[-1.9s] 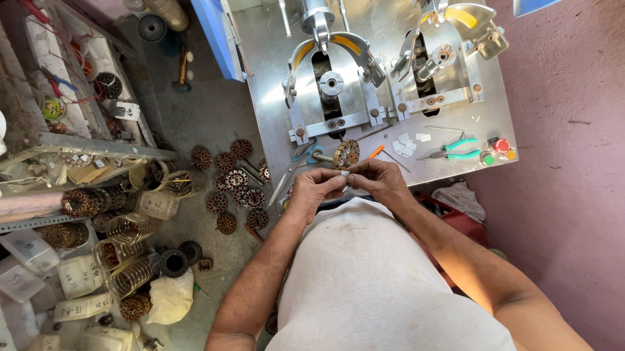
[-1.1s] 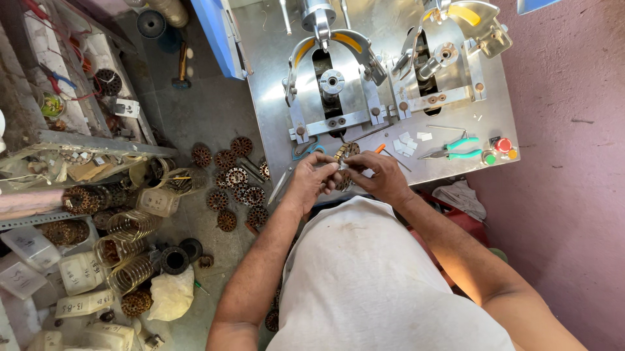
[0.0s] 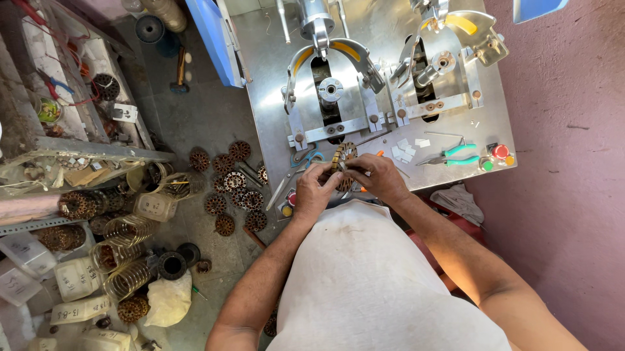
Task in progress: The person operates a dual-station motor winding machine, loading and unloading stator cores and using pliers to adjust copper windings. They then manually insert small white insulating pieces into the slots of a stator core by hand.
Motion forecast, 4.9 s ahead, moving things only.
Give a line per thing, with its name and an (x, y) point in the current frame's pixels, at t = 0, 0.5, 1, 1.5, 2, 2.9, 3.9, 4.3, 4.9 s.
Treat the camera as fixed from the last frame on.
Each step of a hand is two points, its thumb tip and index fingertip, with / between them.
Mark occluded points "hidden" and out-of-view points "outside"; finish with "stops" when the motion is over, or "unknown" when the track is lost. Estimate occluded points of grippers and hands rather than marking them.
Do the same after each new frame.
left hand: (340, 174)/(333, 165) (336, 176)/(327, 170) (339, 184)/(339, 178) (334, 179)/(332, 176) (337, 185)/(332, 170) stops
right hand: (346, 173)/(348, 162) (350, 171)/(350, 167) (348, 182)/(346, 176) (341, 186)/(340, 174) (341, 182)/(344, 174) (346, 177)/(346, 168) (342, 172)/(342, 164) stops

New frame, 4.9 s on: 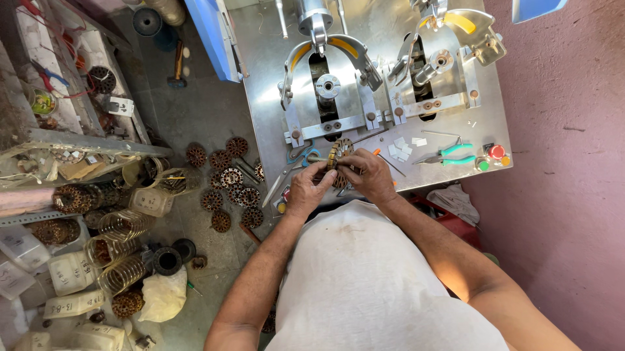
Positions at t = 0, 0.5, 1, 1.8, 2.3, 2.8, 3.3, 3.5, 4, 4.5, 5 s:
small white insulating piece: hidden hidden hidden hidden hidden hidden (401, 155) (377, 168) (342, 185) (340, 195) hidden
left hand: (335, 174)/(331, 165) (336, 172)/(332, 161) (336, 167)/(331, 158) (335, 170)/(331, 156) (334, 178)/(325, 161) (334, 179)/(326, 164) (331, 180)/(323, 174) (335, 183)/(332, 184) (338, 187)/(338, 183) (336, 192)/(334, 191) (335, 180)/(323, 166)
right hand: (341, 169)/(341, 161) (341, 168)/(341, 159) (342, 163)/(342, 152) (412, 166)/(411, 156) (398, 162)/(403, 157) (395, 163)/(403, 162) (404, 157)/(406, 152) (379, 172)/(380, 167) (349, 189)/(347, 176) (344, 198)/(342, 188) (344, 168)/(347, 161)

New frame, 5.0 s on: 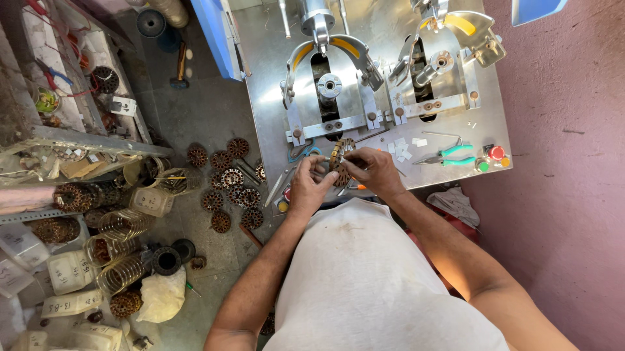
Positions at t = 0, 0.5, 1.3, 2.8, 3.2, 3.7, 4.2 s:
small white insulating piece: hidden hidden hidden hidden (373, 162) (339, 174) (336, 176)
left hand: (335, 176)/(323, 162) (336, 172)/(330, 158) (337, 173)/(333, 157) (337, 171)/(329, 156) (340, 171)/(336, 174) stops
right hand: (344, 164)/(347, 157) (340, 165)/(344, 152) (342, 162)/(344, 155) (409, 156)/(410, 150) (378, 168)/(381, 164) (346, 179)/(344, 168) (340, 182)/(339, 173)

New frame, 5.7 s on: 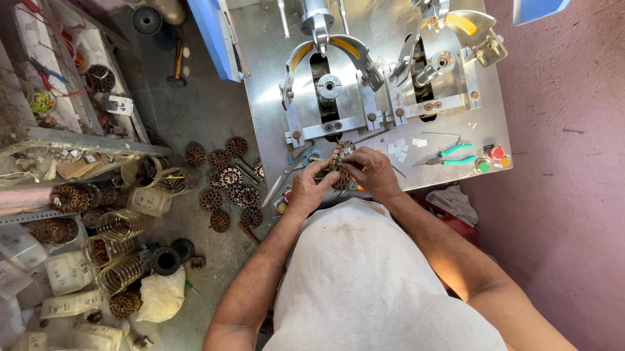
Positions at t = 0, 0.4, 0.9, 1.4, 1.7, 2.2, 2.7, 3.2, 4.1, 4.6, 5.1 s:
small white insulating piece: hidden hidden hidden hidden hidden (390, 149) (344, 182) (340, 179) hidden hidden hidden
left hand: (338, 175)/(333, 161) (337, 173)/(334, 160) (337, 169)/(333, 161) (340, 179)/(331, 162) (337, 169)/(330, 156) (335, 172)/(330, 162) (340, 183)/(339, 178) (337, 178)/(337, 176) (335, 182)/(328, 174) (334, 176)/(329, 169) (336, 173)/(331, 161)
right hand: (344, 167)/(346, 160) (341, 165)/(344, 158) (343, 167)/(344, 159) (379, 162)/(380, 156) (397, 160)/(397, 149) (392, 158)/(390, 152) (348, 184)/(348, 163) (342, 180)/(345, 177) (341, 174)/(343, 166) (342, 174)/(345, 154) (343, 165)/(345, 158)

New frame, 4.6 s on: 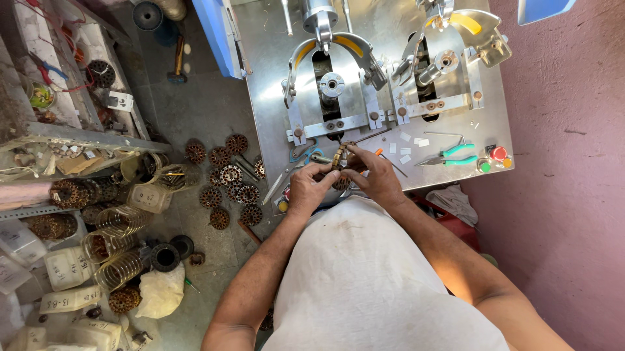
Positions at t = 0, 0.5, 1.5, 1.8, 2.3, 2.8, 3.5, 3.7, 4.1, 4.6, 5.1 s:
small white insulating piece: hidden hidden hidden hidden (367, 174) (345, 180) (341, 172) hidden hidden hidden hidden
left hand: (337, 173)/(332, 166) (339, 170)/(334, 158) (342, 171)/(332, 153) (339, 163)/(333, 149) (347, 174)/(342, 171) (341, 184)/(341, 178) (336, 175)/(336, 172) (336, 185)/(327, 170) (339, 179)/(334, 168) (339, 175)/(333, 160) (338, 177)/(335, 162)
right hand: (345, 171)/(349, 151) (347, 162)/(348, 155) (390, 155)/(392, 149) (401, 161)/(410, 157) (372, 177)/(377, 172) (349, 182)/(349, 173) (345, 180)/(344, 167) (345, 177)/(346, 167) (344, 170)/(346, 164) (346, 167)/(347, 160) (342, 166)/(343, 159)

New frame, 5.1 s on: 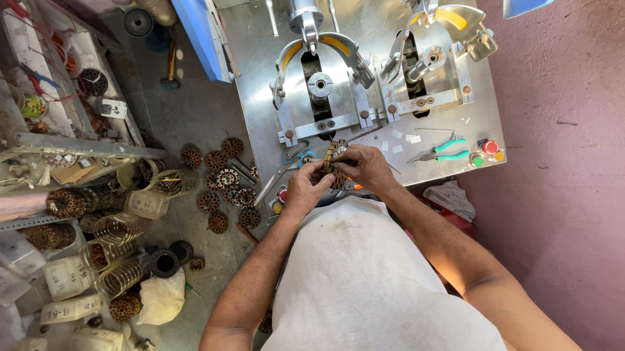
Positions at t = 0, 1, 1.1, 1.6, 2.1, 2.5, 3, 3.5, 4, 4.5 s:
small white insulating piece: hidden hidden hidden (398, 148) (398, 148) (398, 147) (399, 146) (403, 147) (350, 174) (341, 178)
left hand: (333, 177)/(330, 162) (333, 175)/(329, 159) (333, 175)/(329, 160) (333, 174)/(329, 164) (334, 174)/(327, 161) (336, 174)/(328, 158) (336, 171)/(326, 158) (337, 171)/(330, 166) (340, 173)/(343, 174) (340, 180)/(337, 173)
right hand: (336, 166)/(337, 159) (337, 172)/(335, 160) (337, 173)/(334, 160) (340, 173)/(335, 160) (343, 174)/(341, 162) (395, 150)/(398, 146) (394, 152)/(407, 149) (400, 152)/(410, 152) (354, 182)/(359, 177) (347, 182)/(346, 173)

